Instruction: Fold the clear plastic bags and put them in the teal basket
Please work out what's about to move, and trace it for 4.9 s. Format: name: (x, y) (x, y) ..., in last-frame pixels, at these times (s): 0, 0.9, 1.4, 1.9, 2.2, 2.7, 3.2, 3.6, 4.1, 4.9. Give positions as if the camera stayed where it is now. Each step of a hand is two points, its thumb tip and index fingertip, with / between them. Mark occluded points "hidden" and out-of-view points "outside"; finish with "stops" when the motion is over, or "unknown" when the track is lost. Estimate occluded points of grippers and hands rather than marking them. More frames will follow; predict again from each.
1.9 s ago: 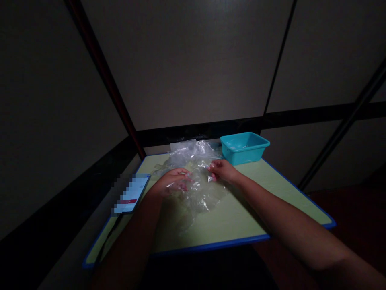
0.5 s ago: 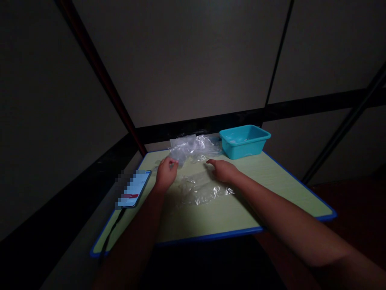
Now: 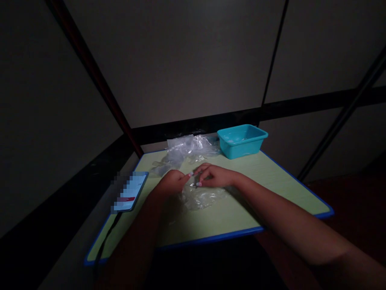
clear plastic bag: (199, 192) (210, 197) (208, 199) (201, 206) (198, 206) (197, 205) (199, 204) (198, 202) (199, 200) (202, 192)
left hand: (190, 175)/(183, 188) (199, 217)/(195, 177) (197, 185)/(187, 166) (192, 169)/(189, 167) (194, 177)/(190, 175) (193, 172)/(190, 173) (184, 171)/(179, 174) (183, 168)/(180, 170) (186, 170)/(183, 170) (199, 195)/(194, 195)
right hand: (199, 185)/(198, 184) (202, 166)/(205, 170) (208, 167)/(202, 165) (205, 200)/(207, 187) (201, 201)/(201, 187) (196, 173)/(195, 179) (196, 172)/(196, 177) (195, 193)/(191, 176) (194, 194)/(193, 171) (195, 179)/(196, 164)

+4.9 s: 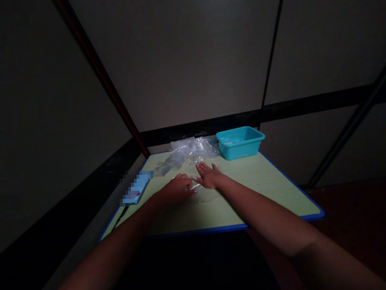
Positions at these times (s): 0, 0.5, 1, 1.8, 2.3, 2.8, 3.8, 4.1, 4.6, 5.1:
clear plastic bag: (199, 191) (191, 189) (193, 187) (193, 185) (189, 189) (193, 189) (194, 189) (191, 191) (184, 194) (190, 191)
left hand: (195, 193)/(190, 193) (176, 174)/(178, 182) (188, 179)/(192, 186) (186, 180)/(181, 181) (167, 186)/(164, 184) (205, 198)/(198, 190) (213, 187)/(204, 175) (201, 197)/(192, 182) (173, 202)/(165, 190) (193, 197)/(186, 183)
right hand: (193, 178)/(195, 165) (193, 180)/(194, 166) (194, 178)/(194, 166) (194, 176)/(194, 167) (192, 184)/(194, 167) (194, 180)/(197, 164) (203, 172)/(202, 163) (200, 174)/(200, 165) (190, 182)/(191, 170) (197, 191)/(195, 170)

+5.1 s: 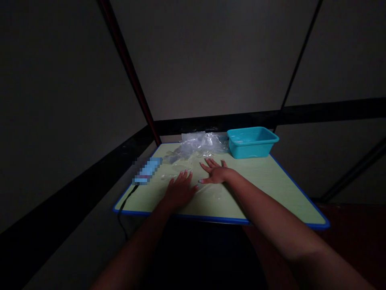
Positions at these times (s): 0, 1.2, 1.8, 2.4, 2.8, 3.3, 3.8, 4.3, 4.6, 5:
left hand: (196, 187)/(191, 174) (186, 182)/(182, 170) (202, 188)/(195, 173) (176, 187)/(174, 174) (203, 173)/(204, 166) (193, 173)/(193, 163) (175, 197)/(177, 179) (175, 206)/(176, 180) (175, 208)/(176, 180) (183, 195)/(184, 177)
right hand: (200, 182)/(201, 163) (203, 203)/(197, 170) (205, 202)/(199, 170) unknown

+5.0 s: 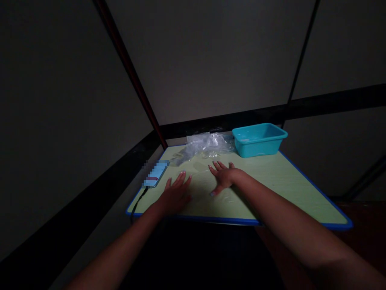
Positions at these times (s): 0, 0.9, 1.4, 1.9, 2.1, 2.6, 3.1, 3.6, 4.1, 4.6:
left hand: (191, 197)/(192, 178) (202, 178)/(199, 167) (199, 167)/(196, 159) (213, 177)/(214, 167) (204, 170)/(204, 162) (206, 181)/(204, 167) (190, 193)/(187, 179) (190, 198)/(185, 182) (186, 195)/(183, 180) (218, 188)/(209, 176)
right hand: (212, 198)/(209, 166) (212, 199)/(215, 163) (211, 199)/(214, 164) (211, 196)/(212, 166) (210, 198)/(212, 165) (211, 196)/(213, 165) (195, 187)/(192, 172) (207, 175)/(207, 164) (199, 186)/(198, 171) (209, 173)/(206, 163)

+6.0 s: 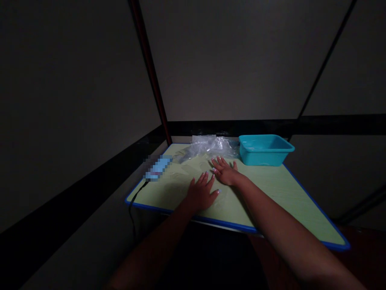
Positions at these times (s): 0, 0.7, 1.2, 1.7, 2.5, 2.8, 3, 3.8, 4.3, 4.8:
left hand: (219, 192)/(213, 176) (193, 183)/(189, 172) (187, 183)/(183, 172) (173, 204)/(178, 189) (162, 212)/(170, 205) (164, 206)/(171, 199) (167, 197)/(174, 194) (187, 174)/(193, 182) (183, 178)/(189, 183) (167, 206)/(174, 190)
right hand: (212, 169)/(211, 159) (203, 202)/(201, 170) (207, 208)/(200, 174) (208, 195)/(206, 165) unknown

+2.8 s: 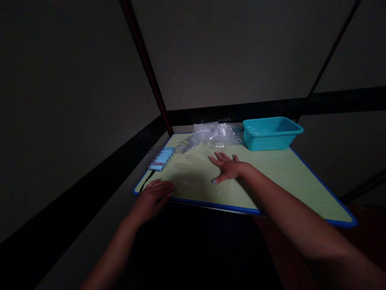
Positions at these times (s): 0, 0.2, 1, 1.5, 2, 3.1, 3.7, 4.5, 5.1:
left hand: (171, 195)/(177, 188) (173, 186)/(180, 183) (191, 163)/(198, 170) (187, 167)/(194, 172) (174, 194)/(180, 179) (193, 204)/(198, 183) (191, 202)/(197, 184) (211, 154)/(209, 149) (207, 152)/(204, 150)

